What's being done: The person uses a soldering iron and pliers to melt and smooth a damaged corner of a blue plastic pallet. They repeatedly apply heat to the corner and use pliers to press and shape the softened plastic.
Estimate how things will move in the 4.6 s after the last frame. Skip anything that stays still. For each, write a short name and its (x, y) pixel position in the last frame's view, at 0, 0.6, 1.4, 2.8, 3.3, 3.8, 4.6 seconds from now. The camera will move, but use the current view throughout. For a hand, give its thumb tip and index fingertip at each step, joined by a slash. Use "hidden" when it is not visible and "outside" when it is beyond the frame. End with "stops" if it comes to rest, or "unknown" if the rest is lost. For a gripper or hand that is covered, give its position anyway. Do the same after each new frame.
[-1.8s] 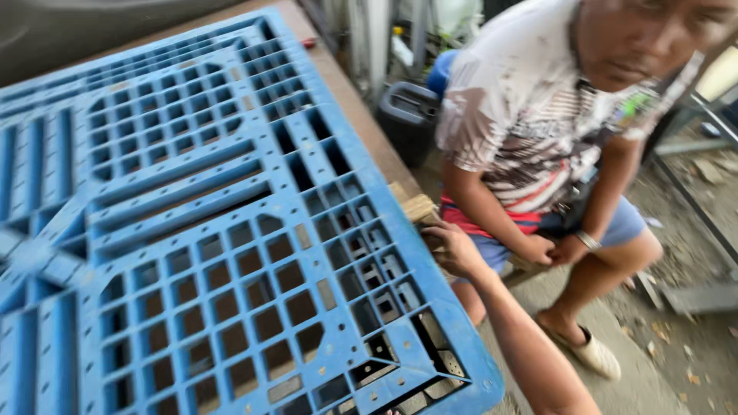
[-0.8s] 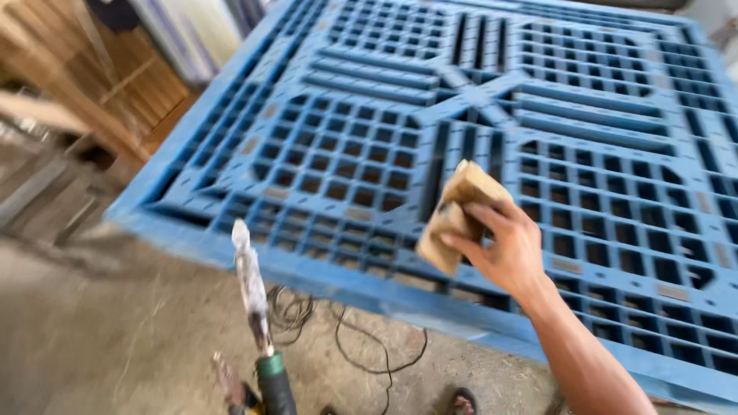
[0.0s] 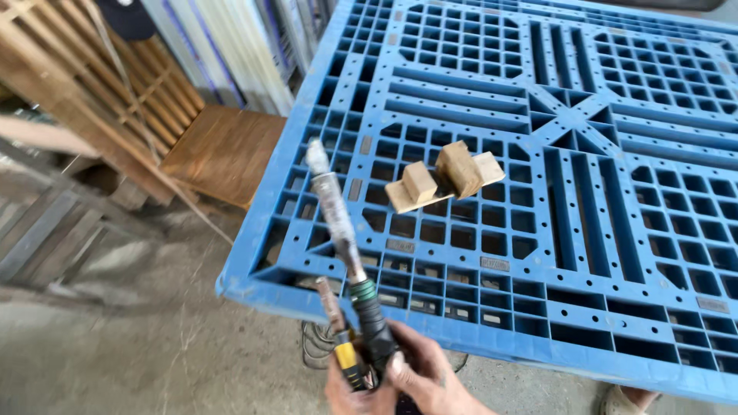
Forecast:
soldering iron with green and black handle: (352, 265) (468, 223) (443, 195) hidden hidden hidden hidden
pliers with yellow and black handles: (343, 340) (363, 373) (192, 316) (258, 353) (287, 324) (273, 310) (273, 298)
left hand: (397, 358)/(363, 337) (378, 374)/(380, 384) (170, 323)/(182, 329) (269, 287)/(270, 279) (266, 271)/(265, 264) (270, 272)/(266, 264) (272, 272)/(264, 261)
right hand: (392, 358)/(381, 326) (507, 289)/(511, 276) (226, 386)/(234, 383) (232, 376)/(261, 371) (276, 346)/(293, 346) (258, 320)/(268, 322) (259, 303)/(265, 302)

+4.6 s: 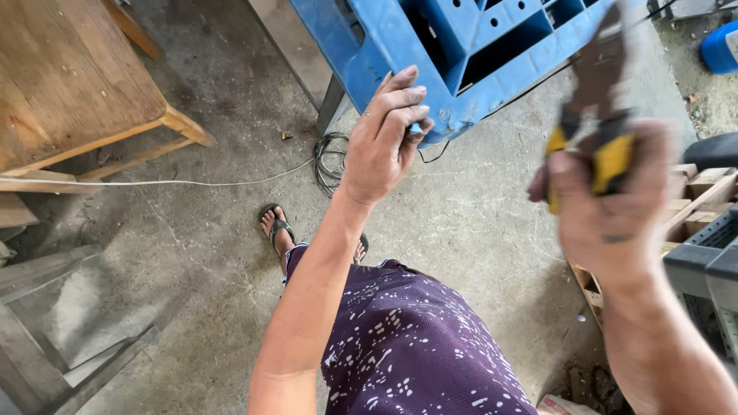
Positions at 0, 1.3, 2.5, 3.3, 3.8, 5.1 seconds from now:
soldering iron with green and black handle: hidden hidden hidden hidden outside (626, 23)
pliers with yellow and black handles: (594, 121) (629, 184) (480, 225) (477, 226) (472, 202) (498, 146)
left hand: (430, 118)/(424, 111) (442, 129)/(436, 119) (483, 288)/(466, 195) (494, 245)/(473, 241) (493, 235)/(465, 229) (521, 197)/(496, 186)
right hand: (552, 144)/(575, 135) (532, 163)/(556, 160) (482, 258)/(461, 239) unknown

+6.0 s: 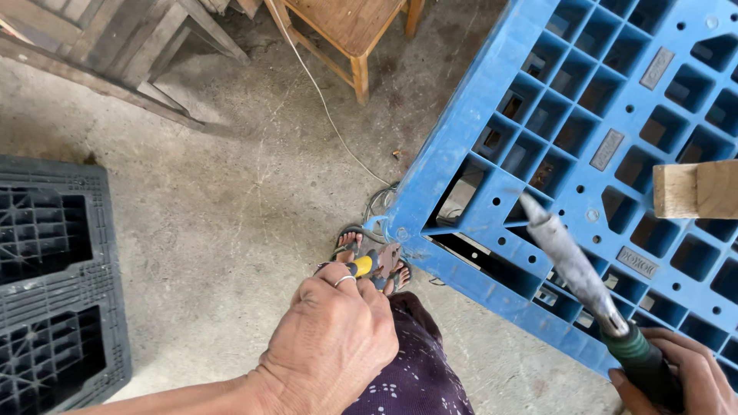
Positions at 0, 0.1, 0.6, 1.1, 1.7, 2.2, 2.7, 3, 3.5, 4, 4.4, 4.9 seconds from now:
soldering iron with green and black handle: (600, 305) (594, 309) (575, 297) (583, 294) (601, 284) (604, 271) (608, 278) (609, 282) (606, 284) (610, 281) (616, 279) (619, 282)
pliers with yellow and black handles: (374, 267) (375, 266) (388, 272) (391, 272) (398, 270) (400, 273) (396, 272) (397, 270) stops
left hand: (343, 322)/(329, 308) (338, 323)/(327, 306) (351, 316)/(337, 308) (358, 316)/(341, 311) (356, 315)/(343, 306) (358, 317)/(342, 307) (358, 307)/(336, 300) (360, 311)/(337, 301) (362, 314)/(341, 299) (359, 302)/(336, 300) (355, 290)/(338, 294) (356, 294)/(341, 290)
right hand: (613, 371)/(654, 343) (622, 375)/(651, 337) (649, 357)/(651, 311) (649, 345)/(649, 303) (692, 337)/(681, 292) (714, 321)/(686, 280) (703, 333)/(692, 284) (702, 342)/(697, 294) (712, 344)/(693, 296) (721, 337)/(701, 295) (725, 343)/(707, 284) (720, 344)/(707, 286)

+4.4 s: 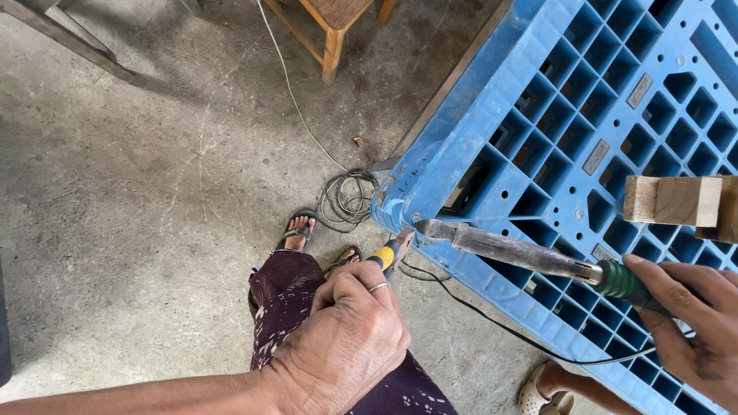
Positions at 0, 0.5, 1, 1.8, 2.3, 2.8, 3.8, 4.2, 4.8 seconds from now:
soldering iron with green and black handle: (562, 265) (565, 268) (571, 273) (578, 276) (565, 275) (564, 275) (583, 288) (592, 284) (546, 254)
pliers with yellow and black handles: (391, 254) (390, 251) (391, 251) (393, 250) (396, 251) (396, 250) (429, 265) (441, 263) (380, 248)
left hand: (344, 279)/(327, 283) (345, 283)/(330, 279) (349, 287)/(335, 272) (345, 275)/(331, 282) (355, 278)/(336, 277) (359, 277)/(334, 275) (390, 321)/(376, 304) (400, 320)/(387, 299) (334, 306)/(315, 299)
right hand: (644, 314)/(633, 266) (640, 315)/(633, 267) (651, 319)/(636, 271) (642, 324)/(636, 274) (631, 318)/(626, 274) (641, 322)/(628, 273) (612, 284)/(609, 234) (599, 282)/(607, 234) (587, 297)/(600, 251)

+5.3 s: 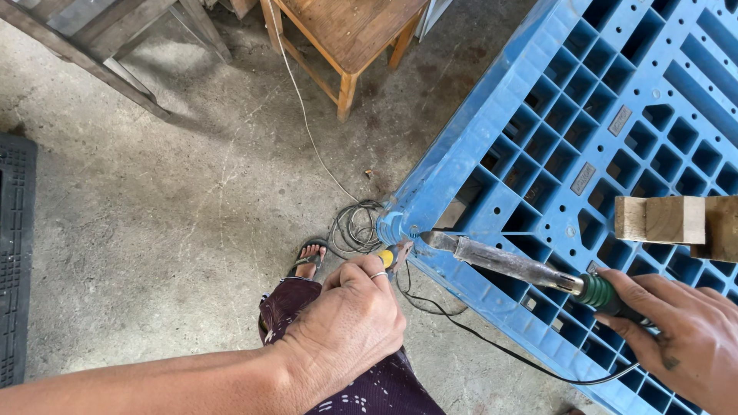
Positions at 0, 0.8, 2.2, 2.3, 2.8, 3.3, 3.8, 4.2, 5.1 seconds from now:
left hand: (347, 312)/(333, 297) (357, 288)/(336, 284) (364, 275)/(343, 277) (359, 278)/(341, 279) (352, 278)/(337, 279) (356, 291)/(341, 281) (345, 286)/(335, 280) (350, 292)/(336, 281) (360, 285)/(339, 281)
right hand: (603, 326)/(606, 277) (602, 319)/(604, 273) (595, 321)/(603, 276) (591, 321)/(601, 276) (602, 320)/(610, 278) (608, 318)/(612, 275) (608, 309)/(611, 269) (596, 312)/(603, 269) (600, 315)/(606, 269)

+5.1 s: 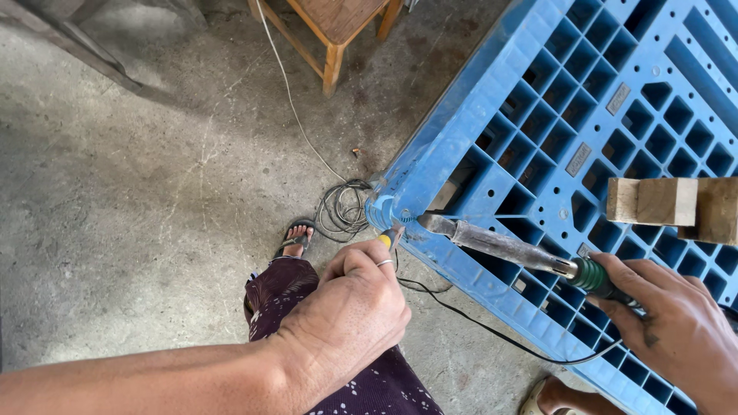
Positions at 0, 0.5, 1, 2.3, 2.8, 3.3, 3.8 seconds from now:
soldering iron with green and black handle: (547, 262) (551, 290) (565, 284) (597, 269) (599, 264) (608, 263) (609, 265)
pliers with yellow and black handles: (389, 240) (385, 276) (399, 288) (393, 299) (394, 293) stops
left hand: (350, 279)/(328, 275) (352, 290)/(341, 295) (365, 309)/(362, 306) (390, 354)/(366, 335) (393, 342)/(368, 320) (390, 333)/(369, 313) (390, 335)/(371, 312)
right hand: (592, 305)/(599, 258) (599, 336)/(602, 286) (621, 330)/(618, 279) (675, 308)/(664, 260) (674, 311)/(664, 261) (683, 310)/(675, 257) (685, 312)/(676, 256)

